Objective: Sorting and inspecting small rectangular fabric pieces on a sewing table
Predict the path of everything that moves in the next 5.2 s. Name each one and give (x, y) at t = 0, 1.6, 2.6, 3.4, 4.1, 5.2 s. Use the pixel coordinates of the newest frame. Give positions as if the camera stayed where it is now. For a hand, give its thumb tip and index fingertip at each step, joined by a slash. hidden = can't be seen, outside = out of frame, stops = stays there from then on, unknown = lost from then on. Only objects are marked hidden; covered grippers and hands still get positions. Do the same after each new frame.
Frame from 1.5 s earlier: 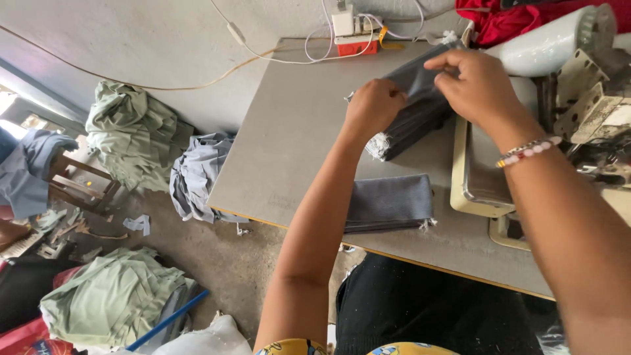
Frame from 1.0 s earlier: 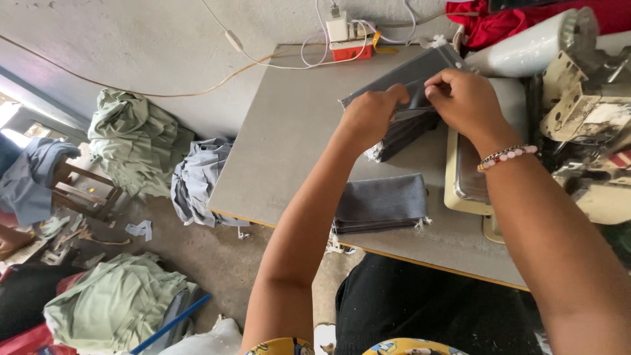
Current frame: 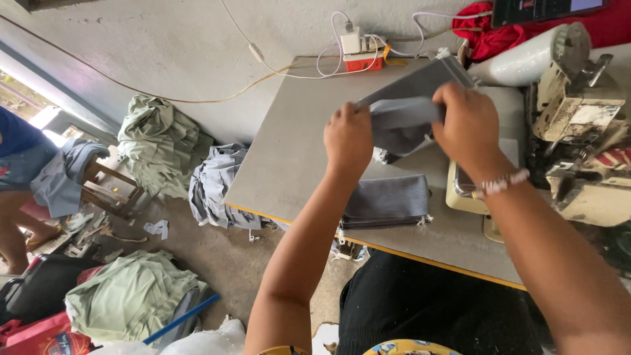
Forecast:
grey ribbed fabric piece: (404, 118) (469, 352) (461, 322) (483, 297) (428, 242) (394, 208)
left hand: (369, 120)/(361, 117) (442, 292)/(454, 302) (461, 328)/(459, 282) (483, 284)/(480, 271) (438, 189)/(427, 188) (328, 204)/(337, 198)
right hand: (437, 113)/(438, 99) outside outside (448, 320)/(446, 294) (413, 321)/(412, 320) (456, 226)/(446, 216)

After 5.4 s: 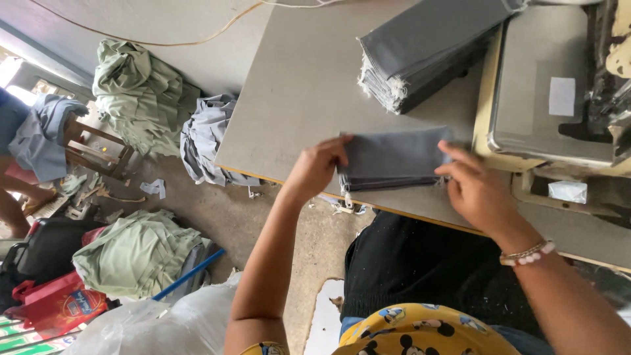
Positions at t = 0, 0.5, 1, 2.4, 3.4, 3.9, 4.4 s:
grey ribbed fabric piece: (434, 30) (444, 8) (443, 2) (498, 234) (452, 246) (474, 246) (522, 272)
left hand: (327, 161)/(342, 166) (425, 46)/(425, 29) (424, 14)/(419, 17) (426, 229)/(432, 214) (417, 212)/(422, 184) (478, 211)/(466, 181) (560, 246)/(573, 224)
right hand: (454, 181)/(439, 175) (453, 195)/(445, 182) (443, 41)/outside (521, 236)/(517, 220) (460, 300)/(467, 308) (440, 293)/(456, 301) (446, 302)/(458, 312)

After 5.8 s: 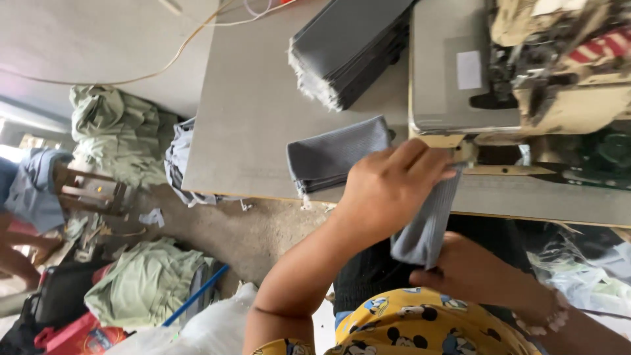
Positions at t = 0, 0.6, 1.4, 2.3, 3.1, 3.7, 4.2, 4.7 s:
grey ribbed fabric piece: (429, 217) (394, 190) (414, 199) (304, 165) stops
grey ribbed fabric piece: (350, 30) (350, 30) (350, 30) (350, 30) (348, 18) (385, 136) (369, 232) (374, 208)
left hand: (452, 167)/(436, 164) (374, 140)/(366, 130) (340, 211)/(341, 203) (318, 87)/(323, 87) (309, 47)/(306, 31) (314, 134)/(324, 127) (308, 200)/(326, 187) (338, 138)/(347, 103)
right hand: (411, 276)/(440, 275) (450, 238)/(462, 215) (479, 217)/(470, 195) (393, 105)/(384, 90) (390, 1)/outside (436, 135)/(422, 123) (433, 274)/(446, 272) (410, 274)/(430, 271)

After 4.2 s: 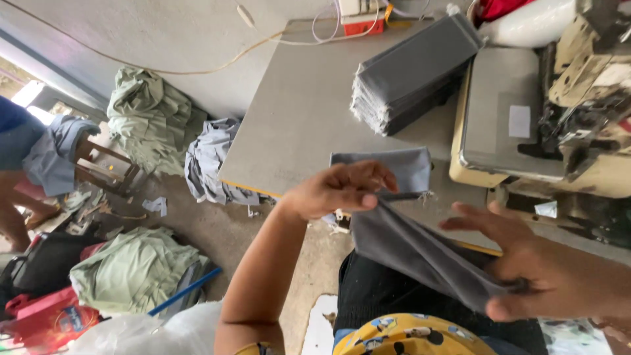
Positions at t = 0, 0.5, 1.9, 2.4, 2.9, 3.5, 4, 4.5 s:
grey ribbed fabric piece: (419, 248) (423, 228) (471, 219) (451, 231) (463, 250) (472, 267) (506, 233) (511, 232)
left hand: (377, 204)/(388, 198) (410, 155)/(428, 125) (509, 120)/(534, 111) (475, 176)/(487, 151) (507, 195)/(523, 173) (479, 259)/(453, 245) (545, 203)/(528, 178) (515, 154)/(535, 162)
right hand: (480, 300)/(484, 303) (443, 301)/(462, 302) (448, 287)/(461, 304) (431, 283)/(450, 310) (440, 307)/(469, 329) (457, 315)/(463, 316) (446, 263)/(446, 246) (444, 254)/(443, 236)

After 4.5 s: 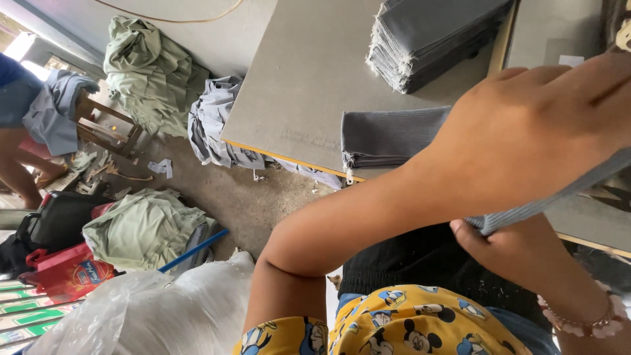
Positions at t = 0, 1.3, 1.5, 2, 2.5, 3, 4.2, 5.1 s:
grey ribbed fabric piece: (547, 199) (454, 133) (448, 135) (439, 149) (433, 159) (426, 159) (391, 133) (391, 133)
grey ribbed fabric piece: (439, 20) (439, 20) (439, 20) (439, 20) (439, 20) (439, 20) outside (480, 38)
left hand: (573, 105)/(601, 113) (418, 73)/(398, 77) (380, 111)/(373, 106) (358, 139)/(346, 142) (356, 142)/(355, 141) (354, 154)/(351, 152) (451, 29)/(440, 12) (446, 39)/(444, 41)
right hand: (461, 221)/(461, 202) (511, 192)/(523, 152) (508, 168)/(522, 155) (516, 159)/(513, 156) (526, 155)/(510, 144) (503, 153)/(497, 149) (510, 52)/(507, 55) (522, 19)/outside

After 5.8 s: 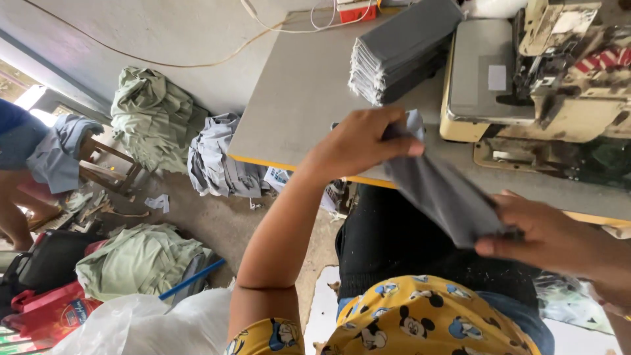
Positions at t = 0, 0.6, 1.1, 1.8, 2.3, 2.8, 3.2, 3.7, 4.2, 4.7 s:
grey ribbed fabric piece: (441, 195) (475, 183) (486, 146) (469, 132) (470, 152) (454, 166) (444, 159) (444, 152) (419, 138) (398, 138)
left hand: (427, 151)/(396, 141) (496, 85)/(553, 54) (517, 71)/(534, 40) (461, 82)/(457, 54) (462, 179)/(437, 170) (447, 158)/(448, 153) (452, 123)/(450, 109) (455, 95)/(479, 90) (386, 107)/(385, 100) (350, 145)/(342, 139)
right hand: (481, 250)/(472, 237) (468, 217)/(492, 226) (473, 204)/(462, 210) (488, 177)/(465, 185) (486, 178)/(458, 188) (455, 207)/(465, 211) (423, 211)/(433, 215) (415, 219)/(416, 212) (476, 178)/(474, 178) (452, 157)/(445, 140)

